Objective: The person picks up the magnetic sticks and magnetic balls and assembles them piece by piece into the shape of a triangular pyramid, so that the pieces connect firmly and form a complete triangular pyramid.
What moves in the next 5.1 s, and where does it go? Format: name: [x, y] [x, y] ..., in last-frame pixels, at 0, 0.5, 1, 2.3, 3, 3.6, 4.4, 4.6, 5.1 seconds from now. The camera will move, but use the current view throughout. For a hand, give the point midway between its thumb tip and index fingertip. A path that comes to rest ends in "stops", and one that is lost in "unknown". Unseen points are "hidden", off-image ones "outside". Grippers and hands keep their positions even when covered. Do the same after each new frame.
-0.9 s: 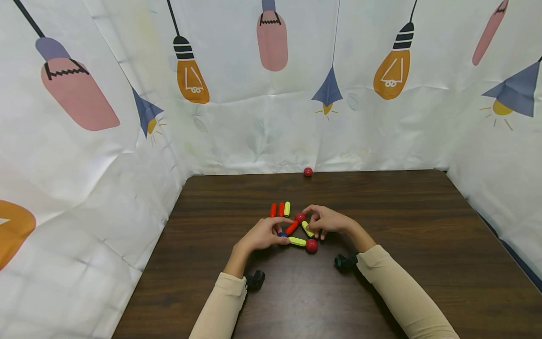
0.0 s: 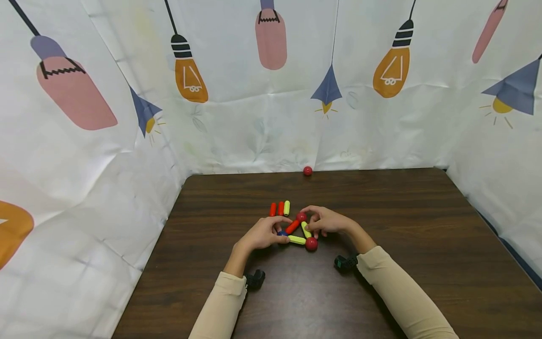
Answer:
magnetic stick and ball assembly: [298, 234] [298, 233] [298, 232] [309, 227] stops
yellow magnetic stick: [306, 230] [306, 230] [306, 228] [318, 224] [319, 221] [320, 221] [321, 223] stops
red magnetic stick: [273, 209] [273, 209] [273, 209] [274, 208] [273, 210] [270, 216] [281, 206] [284, 208] [293, 212]
left hand: [284, 234] [283, 234] [283, 235] [263, 213] [267, 208] [265, 213] [274, 207] [278, 209] [287, 213]
right hand: [294, 223] [295, 223] [295, 220] [307, 216] [309, 213] [310, 213] stops

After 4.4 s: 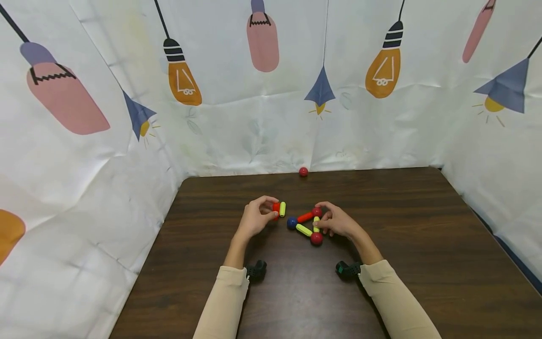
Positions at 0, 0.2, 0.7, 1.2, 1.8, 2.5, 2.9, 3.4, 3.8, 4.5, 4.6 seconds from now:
red magnetic stick: [276, 207] [279, 209] [287, 213] [290, 213] [293, 215] [293, 213] [297, 214] [299, 211] [309, 204] stops
left hand: [269, 209] [273, 210] [282, 214] [284, 215] [288, 215] [287, 213] [290, 216] [283, 208] [263, 203] [265, 209] [266, 208]
right hand: [307, 217] [307, 218] [308, 217] [308, 217] [308, 218] [308, 217] [308, 217] [310, 217] [320, 219] stops

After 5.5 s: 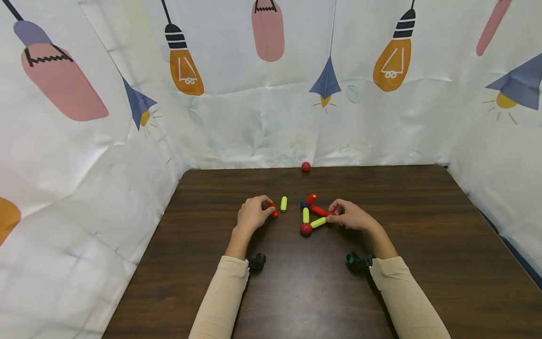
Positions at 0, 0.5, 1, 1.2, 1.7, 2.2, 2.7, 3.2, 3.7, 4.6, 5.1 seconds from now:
yellow magnetic stick: [318, 222] [318, 222] [318, 223] [318, 223] [317, 222] [317, 222] [313, 222] [309, 223] [309, 223] [306, 221] [304, 221]
red magnetic stick: [274, 211] [276, 212] [276, 214] [275, 213] [270, 206] [282, 199] [293, 204] [294, 206] stops
left hand: [265, 208] [265, 213] [265, 216] [263, 216] [258, 213] [272, 206] [285, 211] [285, 213] [287, 217] [289, 214] [289, 213]
right hand: [322, 218] [322, 218] [322, 217] [322, 218] [321, 218] [321, 219] [318, 221] [316, 222] [316, 222] [314, 224] [312, 225]

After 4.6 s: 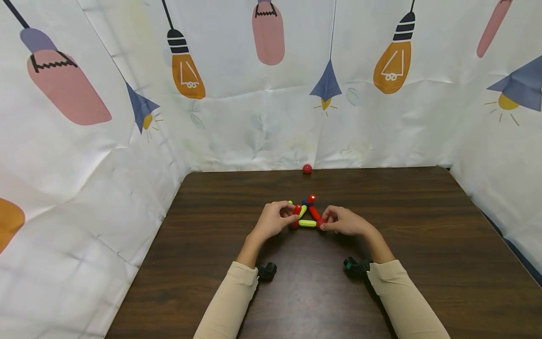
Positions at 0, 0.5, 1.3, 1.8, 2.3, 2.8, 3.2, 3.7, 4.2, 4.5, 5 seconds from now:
magnetic stick and ball assembly: [307, 218] [306, 217] [311, 221] [309, 225] [309, 226] [310, 226] [316, 221] [318, 220] stops
red magnetic stick: [311, 200] [311, 201] [318, 206] [318, 210] [318, 213] [319, 214] [326, 211] stops
red magnetic stick: [296, 211] [296, 211] [299, 210] [299, 212] [300, 213] [302, 213] [310, 207] [311, 205] stops
left hand: [290, 216] [290, 215] [291, 215] [293, 216] [294, 216] [282, 211] [279, 212] [281, 208] stops
right hand: [315, 227] [313, 227] [313, 208] [310, 213] [309, 218] [313, 220] [320, 219] stops

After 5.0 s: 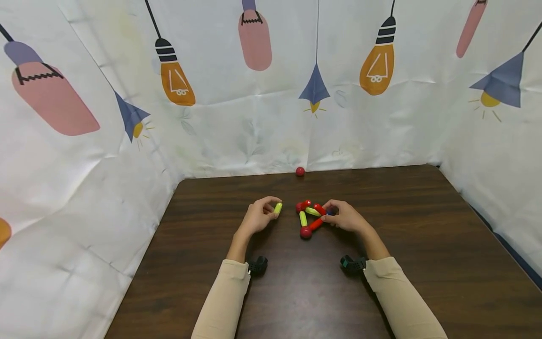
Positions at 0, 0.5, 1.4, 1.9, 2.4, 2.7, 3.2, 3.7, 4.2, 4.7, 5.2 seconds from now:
yellow magnetic stick: [278, 208] [283, 208] [285, 207] [297, 214] [299, 214] [301, 216] [302, 217] stops
left hand: [271, 209] [277, 208] [279, 208] [293, 215] [294, 215] [297, 218] [298, 220] [299, 223] [300, 223] [301, 222] [299, 219]

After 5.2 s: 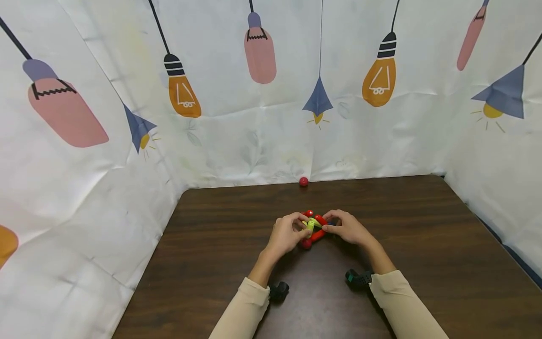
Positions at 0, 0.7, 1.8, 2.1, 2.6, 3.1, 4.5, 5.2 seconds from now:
magnetic stick and ball assembly: [314, 230] [312, 229] [311, 229] [307, 226] [304, 225] [300, 226] stops
red magnetic stick: [321, 219] [319, 221] [319, 221] [315, 220] [313, 221] [307, 221] stops
red magnetic stick: [308, 214] [306, 216] [305, 216] [304, 212] [302, 211] stops
yellow magnetic stick: [310, 228] [308, 227] [307, 228] [299, 224] [297, 222] [292, 223] stops
red magnetic ball: [303, 182] [303, 182] [303, 182] [303, 182] [303, 182] [303, 182] [308, 188] [310, 200]
left hand: [303, 229] [305, 223] [295, 233] [289, 230] [286, 233] [279, 235] stops
right hand: [315, 226] [313, 227] [315, 230] [313, 231] [318, 227] [320, 214] [298, 191] [300, 202]

